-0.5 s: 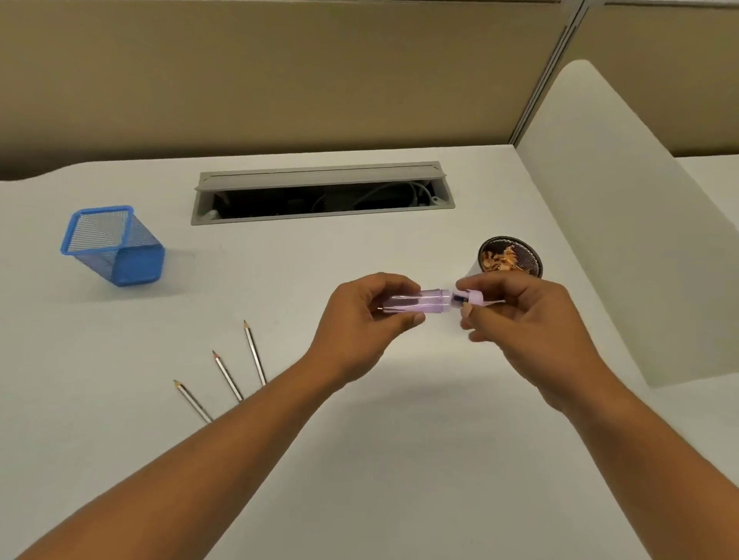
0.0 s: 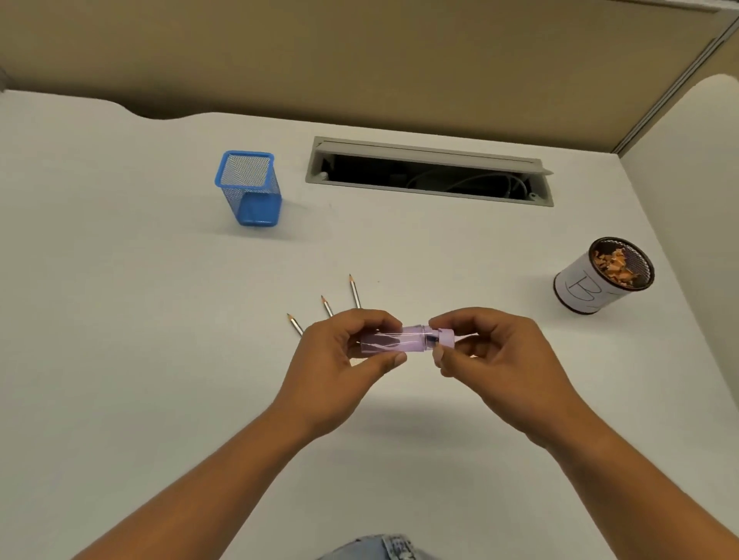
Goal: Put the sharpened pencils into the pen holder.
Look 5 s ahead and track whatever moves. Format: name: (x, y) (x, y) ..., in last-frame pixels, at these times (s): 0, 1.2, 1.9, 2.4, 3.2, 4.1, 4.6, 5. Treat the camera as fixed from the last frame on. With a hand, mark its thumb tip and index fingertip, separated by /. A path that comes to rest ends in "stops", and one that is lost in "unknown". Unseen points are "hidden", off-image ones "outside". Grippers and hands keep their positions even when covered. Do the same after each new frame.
purple pencil sharpener: (408, 339) (200, 391) (268, 393) (293, 401) (297, 409) stops
medium-length silver pencil: (297, 327) (297, 327) (297, 327) (297, 327) (297, 327) (297, 327) (294, 337) (271, 276)
left hand: (398, 356)/(400, 329) (186, 408)/(200, 374) (259, 407)/(265, 379) (286, 405)/(290, 385) (290, 417)/(289, 376) (282, 372)/(276, 339) (285, 314)/(297, 301) (242, 292)/(246, 275)
right hand: (436, 346)/(430, 329) (198, 414)/(201, 369) (283, 409)/(278, 378) (306, 411)/(303, 392) (308, 420)/(309, 380) (338, 339)/(346, 321) (300, 343)/(304, 338) (279, 289)/(281, 282)

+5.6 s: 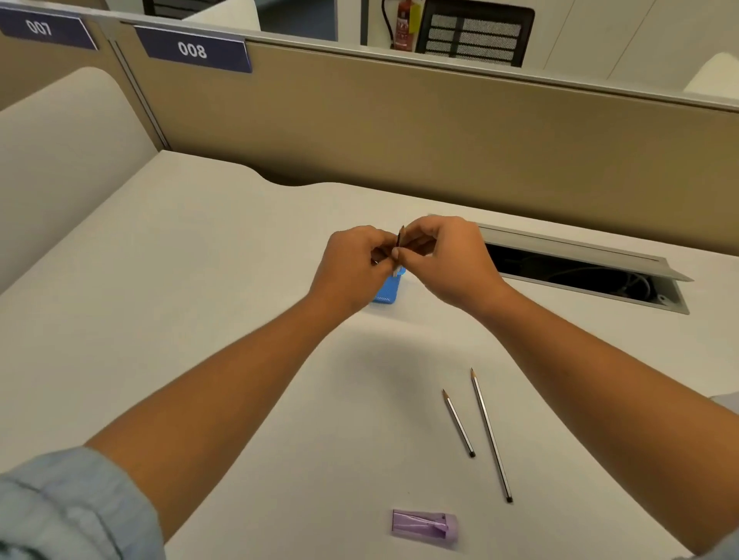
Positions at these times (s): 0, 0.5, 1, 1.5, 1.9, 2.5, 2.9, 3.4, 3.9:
medium-length silver pencil: (400, 241) (373, 241) (380, 276) (380, 276) (380, 276) (380, 276) (380, 276) hidden hidden
short silver pencil: (458, 424) (459, 428) (435, 354) (389, 250) hidden hidden hidden hidden hidden
long silver pencil: (491, 435) (491, 435) (491, 435) (491, 435) (491, 435) (496, 438) (481, 284) (403, 235) (399, 254)
left hand: (398, 253)/(396, 238) (376, 243)/(370, 238) (372, 262)/(367, 249) (367, 271)/(362, 243) (370, 276)/(367, 246) (454, 363)/(447, 341) (453, 338)/(438, 305) (386, 247)/(382, 231) (377, 270)/(372, 245)
right hand: (394, 250)/(395, 242) (431, 388)/(446, 378) (430, 330)/(428, 328) (395, 237)/(393, 238) (398, 252)/(396, 242) (477, 389)/(482, 381) (490, 273)/(486, 271) (409, 225)/(407, 223) (398, 255)/(402, 249)

